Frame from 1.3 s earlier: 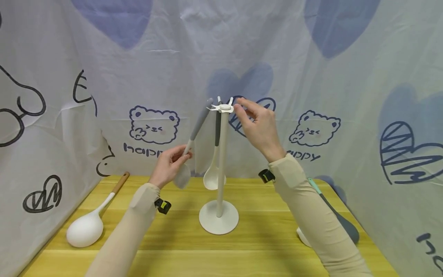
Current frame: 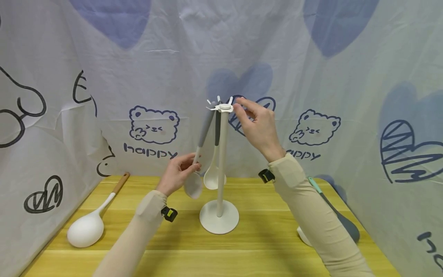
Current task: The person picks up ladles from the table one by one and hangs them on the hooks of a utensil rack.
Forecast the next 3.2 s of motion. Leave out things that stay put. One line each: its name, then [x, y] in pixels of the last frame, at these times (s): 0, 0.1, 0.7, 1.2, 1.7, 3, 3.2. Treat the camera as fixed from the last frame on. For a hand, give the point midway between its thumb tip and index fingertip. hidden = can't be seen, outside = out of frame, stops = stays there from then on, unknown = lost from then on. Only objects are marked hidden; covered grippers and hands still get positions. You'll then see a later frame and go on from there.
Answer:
left hand: [201, 159] [202, 161] [202, 164] [202, 165] [191, 162] [163, 180] [156, 183]
right hand: [232, 105] [232, 105] [234, 105] [240, 109] [241, 125] [245, 156] [246, 157]

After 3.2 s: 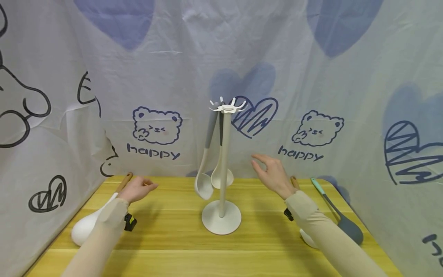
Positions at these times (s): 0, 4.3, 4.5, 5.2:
white ladle with wooden handle: [107, 205] [119, 179] [121, 176] [141, 169]
left hand: [158, 183] [116, 192] [120, 189] [142, 180]
right hand: [249, 158] [247, 170] [245, 169] [243, 162]

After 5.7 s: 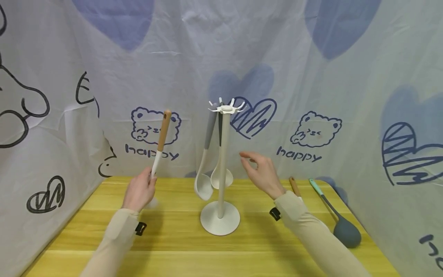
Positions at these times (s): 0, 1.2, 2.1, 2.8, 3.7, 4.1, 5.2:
white ladle with wooden handle: [156, 162] [174, 159] [185, 156] [195, 156] [202, 159] [205, 159] [209, 160]
left hand: [158, 174] [177, 171] [187, 168] [195, 168] [201, 171] [206, 172] [210, 175]
right hand: [238, 156] [239, 124] [236, 107] [234, 111] [234, 111] [234, 111] [236, 108]

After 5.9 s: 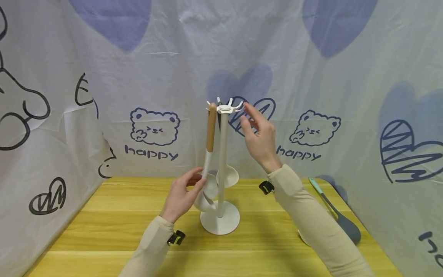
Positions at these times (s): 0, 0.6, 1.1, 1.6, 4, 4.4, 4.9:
left hand: [205, 173] [199, 175] [190, 177] [186, 178] [181, 180] stops
right hand: [241, 112] [241, 135] [242, 150] [239, 168] unknown

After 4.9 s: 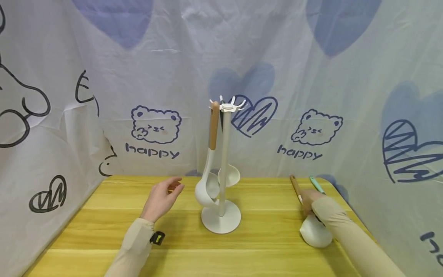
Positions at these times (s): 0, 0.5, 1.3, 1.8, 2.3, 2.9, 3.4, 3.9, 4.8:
white spouted ladle with wooden handle: [302, 203] [301, 204] [290, 190] [278, 181] [272, 164] [265, 154] [260, 151] [256, 149] [256, 146]
left hand: [184, 180] [184, 179] [183, 170] [187, 164] [192, 155] [199, 138] [205, 124] [211, 110] [223, 110]

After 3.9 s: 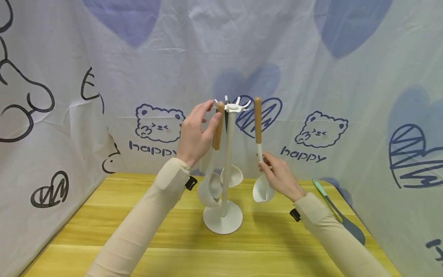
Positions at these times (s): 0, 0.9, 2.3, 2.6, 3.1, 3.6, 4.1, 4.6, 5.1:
white spouted ladle with wooden handle: [260, 150] [260, 147] [263, 145] [257, 147] [252, 149] [248, 150] stops
left hand: [216, 109] [228, 110] [229, 107] [227, 105] [227, 106] [227, 106] [228, 108] [223, 102] [215, 108]
right hand: [254, 158] [255, 154] [261, 150] [255, 154] [248, 157] [244, 160] stops

